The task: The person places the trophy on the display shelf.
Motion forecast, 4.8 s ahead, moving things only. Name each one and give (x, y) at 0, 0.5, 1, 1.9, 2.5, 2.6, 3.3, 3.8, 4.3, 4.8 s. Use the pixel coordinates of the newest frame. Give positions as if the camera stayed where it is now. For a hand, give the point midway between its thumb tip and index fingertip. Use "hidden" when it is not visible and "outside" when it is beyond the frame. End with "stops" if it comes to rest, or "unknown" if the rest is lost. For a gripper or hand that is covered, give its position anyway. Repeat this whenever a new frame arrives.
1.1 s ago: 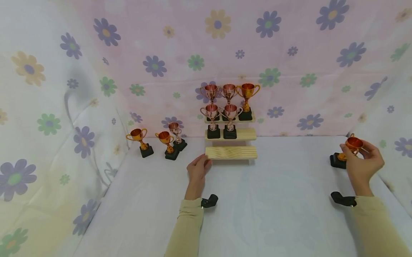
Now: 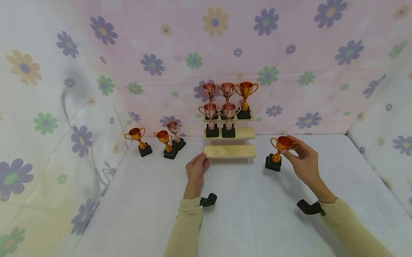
gold trophy with black base: (278, 152) (262, 135) (252, 122) (247, 120) stops
left hand: (201, 154) (201, 154) (200, 154) (201, 154) (192, 160) (186, 161) (158, 140) (156, 136) (161, 136) (162, 137)
right hand: (281, 144) (263, 128) (253, 113) (245, 110) (252, 146) (250, 150) (249, 153) stops

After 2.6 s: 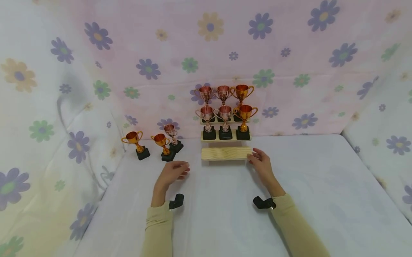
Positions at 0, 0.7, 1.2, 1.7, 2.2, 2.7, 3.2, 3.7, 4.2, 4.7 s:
gold trophy with black base: (164, 147) (164, 147) (164, 146) (164, 148) (166, 149) (188, 149) (208, 145) (234, 141) (245, 140) (245, 140)
left hand: (184, 164) (155, 143) (154, 139) (158, 139) (159, 140) (183, 140) (204, 136) (231, 133) (243, 131) (243, 131)

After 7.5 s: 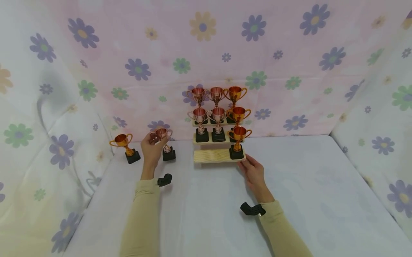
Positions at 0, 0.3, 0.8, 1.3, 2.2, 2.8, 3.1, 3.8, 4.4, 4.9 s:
rose-gold trophy with black base: (165, 144) (175, 143) (210, 148) (218, 145) stops
left hand: (160, 134) (169, 133) (208, 138) (216, 137) (216, 136) (181, 149) (157, 155) (115, 144) (121, 137) (129, 140)

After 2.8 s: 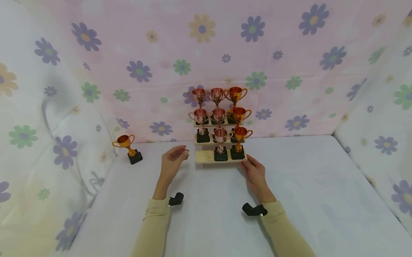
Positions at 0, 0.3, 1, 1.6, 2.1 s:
left hand: (182, 150) (158, 156) (117, 145) (123, 137) (131, 140)

